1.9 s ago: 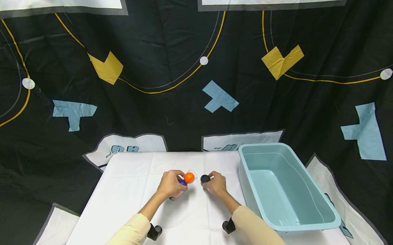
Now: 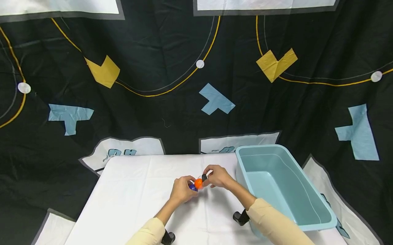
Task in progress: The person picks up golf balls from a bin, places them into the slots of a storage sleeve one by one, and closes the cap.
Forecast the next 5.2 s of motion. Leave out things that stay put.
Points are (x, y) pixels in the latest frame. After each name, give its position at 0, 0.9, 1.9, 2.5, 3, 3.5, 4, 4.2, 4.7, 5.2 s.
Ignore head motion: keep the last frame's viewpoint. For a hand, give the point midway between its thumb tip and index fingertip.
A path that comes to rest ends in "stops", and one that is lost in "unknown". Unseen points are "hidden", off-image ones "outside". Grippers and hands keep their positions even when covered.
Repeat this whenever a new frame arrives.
clear sleeve of colored golf balls: (193, 188) (192, 187) (191, 188) (192, 188) (191, 188) (191, 188) (191, 188) (191, 188) (189, 183) (194, 179)
black round cap: (204, 178) (201, 178) (200, 178) (200, 179) (199, 178) (199, 178) (198, 179) (198, 178) (194, 172) (195, 167)
left hand: (198, 188) (197, 188) (196, 188) (197, 188) (196, 189) (196, 189) (196, 189) (196, 189) (193, 181) (196, 176)
right hand: (204, 180) (200, 181) (201, 180) (201, 179) (200, 180) (199, 180) (199, 180) (199, 180) (213, 178) (216, 179)

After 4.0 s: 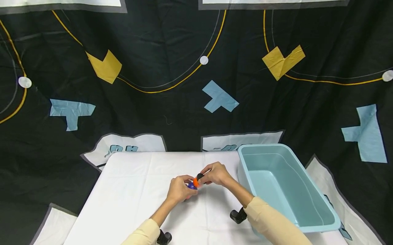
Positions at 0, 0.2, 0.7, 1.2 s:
clear sleeve of colored golf balls: (192, 186) (192, 186) (191, 181) (196, 177)
black round cap: (200, 177) (200, 177) (196, 171) (197, 166)
left hand: (197, 187) (197, 187) (194, 179) (198, 174)
right hand: (201, 179) (201, 178) (215, 177) (218, 177)

